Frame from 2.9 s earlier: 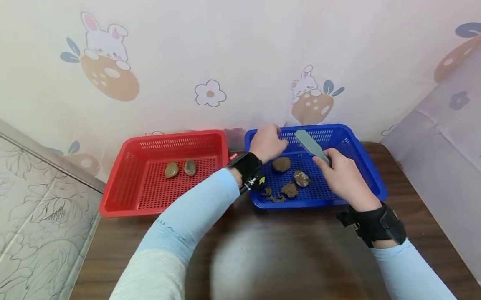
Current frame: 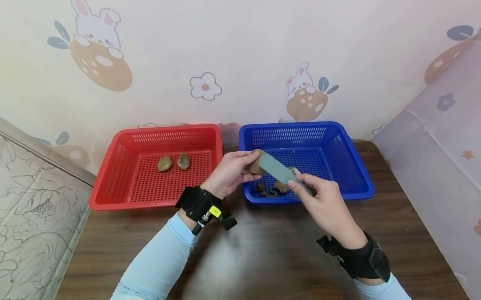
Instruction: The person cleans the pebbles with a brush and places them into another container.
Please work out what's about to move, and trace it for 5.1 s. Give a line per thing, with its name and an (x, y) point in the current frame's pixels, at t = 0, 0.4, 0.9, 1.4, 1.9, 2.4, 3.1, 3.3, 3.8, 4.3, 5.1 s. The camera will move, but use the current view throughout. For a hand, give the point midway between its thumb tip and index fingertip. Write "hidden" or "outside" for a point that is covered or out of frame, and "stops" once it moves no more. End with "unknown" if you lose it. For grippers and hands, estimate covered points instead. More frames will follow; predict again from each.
gray-green brush: (286, 174) (288, 167) (289, 164) (292, 163) (298, 160) (289, 169) (301, 160) (288, 174) (285, 174) (286, 173) (291, 169)
right hand: (299, 181) (300, 174) (302, 172) (303, 172) (308, 170) (303, 173) (310, 170) (301, 179) (301, 178) (300, 179) (304, 176)

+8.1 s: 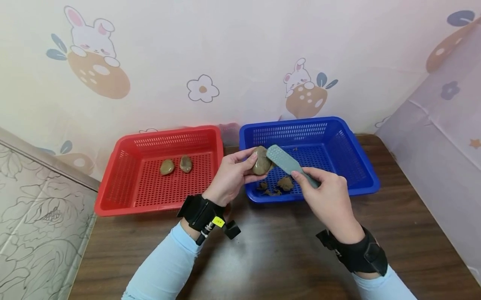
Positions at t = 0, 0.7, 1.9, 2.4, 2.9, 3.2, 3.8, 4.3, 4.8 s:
large olive-brown pebble: (260, 162) (263, 165) (263, 163) (262, 163) (260, 160) (263, 162) (255, 157) (253, 154) (253, 153)
left hand: (267, 151) (270, 151) (269, 152) (268, 152) (265, 149) (267, 151) (262, 148) (258, 144) (258, 142)

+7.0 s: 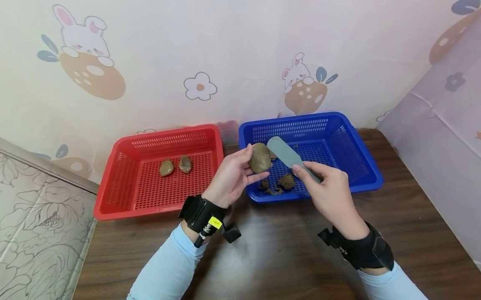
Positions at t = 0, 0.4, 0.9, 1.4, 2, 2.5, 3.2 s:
large olive-brown pebble: (260, 158) (261, 161) (258, 157) (259, 160) (257, 159) (256, 158) (246, 151)
left hand: (264, 146) (265, 148) (264, 147) (265, 147) (262, 146) (262, 145) (256, 140)

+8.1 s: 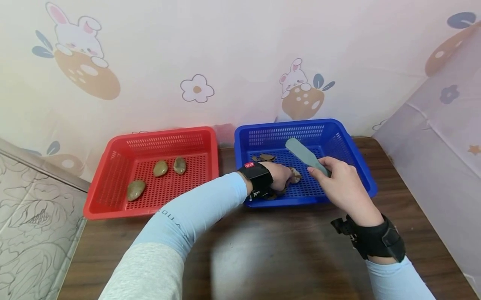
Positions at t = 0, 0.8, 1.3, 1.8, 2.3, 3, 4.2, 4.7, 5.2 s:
gray-green brush: (307, 157) (309, 160) (308, 156) (300, 157) (289, 162) (283, 166) (289, 164) (288, 161) (287, 167)
small muddy brown pebble: (281, 190) (275, 195) (282, 182) (267, 155) (258, 152) (250, 154) (252, 158) (254, 162) (253, 163)
left hand: (288, 189) (284, 195) (289, 181) (270, 149) (265, 147) (260, 147) (263, 152) (267, 155) (266, 155)
right hand: (319, 168) (322, 173) (319, 168) (311, 169) (302, 172) (295, 174) (301, 174) (299, 173) (298, 176)

